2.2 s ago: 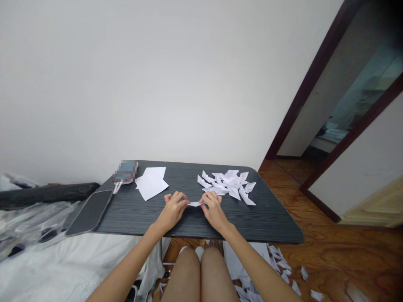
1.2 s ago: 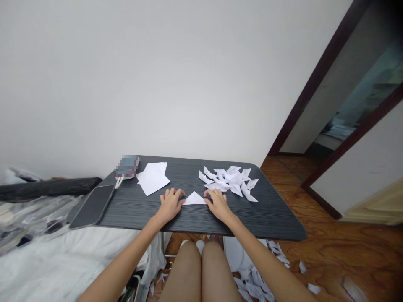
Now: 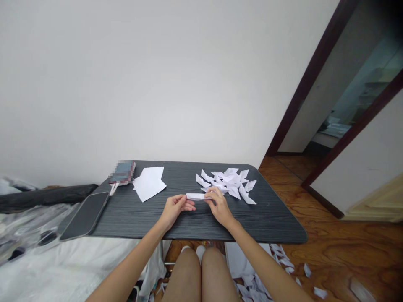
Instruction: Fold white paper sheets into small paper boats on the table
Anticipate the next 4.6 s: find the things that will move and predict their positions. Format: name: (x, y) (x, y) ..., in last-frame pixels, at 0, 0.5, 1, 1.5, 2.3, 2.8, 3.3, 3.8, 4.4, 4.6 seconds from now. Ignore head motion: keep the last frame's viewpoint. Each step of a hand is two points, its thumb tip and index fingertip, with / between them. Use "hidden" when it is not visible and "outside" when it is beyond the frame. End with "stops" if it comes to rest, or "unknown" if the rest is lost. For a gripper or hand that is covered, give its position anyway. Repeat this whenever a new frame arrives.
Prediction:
white folded paper boat: (196, 197) (195, 201) (197, 205) (199, 203) (200, 194) (198, 194) (198, 195) (197, 200) stops
left hand: (188, 196)/(192, 202) (185, 198)/(186, 197) (188, 199)/(189, 198) (188, 201)/(190, 196) (188, 199)/(190, 198) (186, 199)/(184, 196) (187, 199)/(186, 199) (185, 204)/(187, 206) (184, 209)/(192, 203) (182, 213)/(191, 206)
right hand: (207, 199)/(203, 200) (209, 201)/(206, 191) (209, 203)/(207, 202) (211, 200)/(210, 200) (211, 195)/(213, 198) (209, 196)/(211, 200) (209, 197)/(211, 196) (207, 201)/(208, 204) (207, 208)/(207, 207) (207, 212)/(207, 205)

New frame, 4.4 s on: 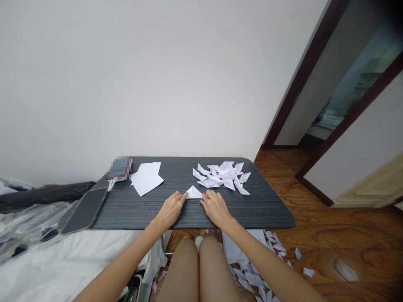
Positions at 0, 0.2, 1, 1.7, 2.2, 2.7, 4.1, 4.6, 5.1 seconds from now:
white folded paper boat: (193, 194) (193, 193) (192, 185) (191, 175) (195, 174) (195, 175) (188, 193) stops
left hand: (181, 201)/(188, 195) (179, 205)/(187, 198) (191, 190)/(188, 194) (189, 174)/(192, 168) (191, 171)/(195, 171) (198, 179)/(196, 170) (183, 196)/(187, 195) stops
right hand: (202, 200)/(203, 199) (203, 203)/(202, 197) (192, 189)/(192, 196) (194, 173)/(190, 168) (201, 174)/(195, 170) (198, 176)/(199, 177) (194, 195)/(190, 197) (193, 192)/(193, 194) (197, 192)/(195, 195)

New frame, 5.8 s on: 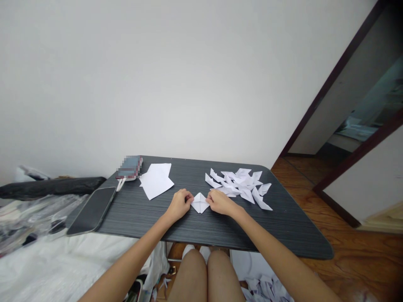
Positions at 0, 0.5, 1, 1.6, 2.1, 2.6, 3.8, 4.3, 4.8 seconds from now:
left hand: (192, 199)/(194, 201) (199, 202)/(195, 205) (198, 202)/(196, 206) (190, 198)/(195, 198) (187, 200)/(196, 201) (194, 201)/(195, 196) (194, 211)/(199, 213) (195, 207)/(196, 208) (193, 204)/(193, 205)
right hand: (208, 199)/(210, 203) (205, 201)/(204, 201) (200, 201)/(202, 204) (203, 200)/(204, 197) (211, 201)/(203, 200) (198, 202)/(200, 195) (206, 211)/(203, 213) (206, 208)/(203, 211) (204, 206)/(204, 202)

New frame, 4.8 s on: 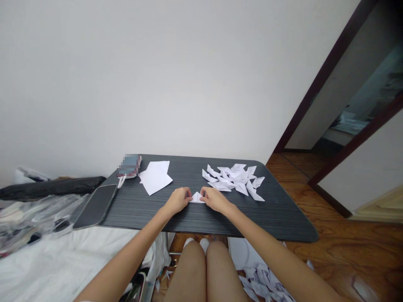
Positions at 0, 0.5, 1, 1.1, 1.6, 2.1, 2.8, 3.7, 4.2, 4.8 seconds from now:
white folded paper boat: (196, 198) (199, 199) (199, 188) (198, 187) (202, 175) (206, 171) (206, 175) stops
left hand: (191, 198)/(191, 199) (197, 202)/(198, 201) (197, 193)/(196, 197) (197, 192)/(196, 196) (200, 175)/(202, 170) (207, 173)/(204, 168) (206, 177)/(207, 174) (202, 173)/(207, 170) (207, 183)/(210, 174) (205, 179)/(208, 176)
right hand: (201, 199)/(201, 196) (207, 200)/(204, 197) (198, 191)/(199, 198) (197, 188)/(196, 196) (205, 175)/(201, 170) (208, 172)/(205, 169) (208, 174)/(206, 173) (213, 171)/(211, 171) (214, 175)/(211, 174) (210, 179)/(210, 180)

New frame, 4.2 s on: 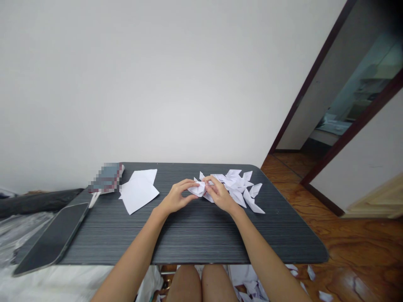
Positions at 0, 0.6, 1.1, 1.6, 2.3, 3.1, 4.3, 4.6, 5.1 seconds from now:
white folded paper boat: (198, 190) (199, 188) (199, 188) (197, 186) (200, 185) (197, 186) (197, 193) (198, 205) (204, 212)
left hand: (198, 197)/(201, 186) (196, 193)/(200, 189) (197, 193)/(200, 188) (196, 189)/(193, 181) (195, 190)/(198, 191) (198, 189)/(197, 192) (199, 198)/(195, 204) (197, 208)/(196, 221) (191, 213)/(196, 210)
right hand: (206, 187)/(203, 186) (202, 192)/(202, 193) (202, 193)/(201, 193) (201, 190)/(204, 190) (204, 190)/(208, 191) (202, 190)/(200, 188) (201, 196)/(202, 197) (208, 205)/(205, 214) (219, 217)/(208, 215)

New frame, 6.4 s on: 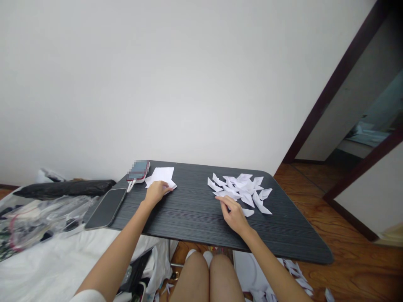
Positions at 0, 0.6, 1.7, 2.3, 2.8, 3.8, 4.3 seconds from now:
white paper sheet: (161, 180) (190, 168) (207, 181) (207, 180) (205, 183) stops
left hand: (173, 189)/(169, 187) (189, 166)/(187, 168) (207, 172)/(208, 175) (206, 170)/(208, 169) (207, 172)/(209, 173) (209, 172)/(212, 173) (209, 174)/(213, 174)
right hand: (223, 203)/(214, 198) (216, 183)/(213, 173) (216, 173)/(216, 174) (216, 175)/(214, 177) (214, 179)/(212, 182) stops

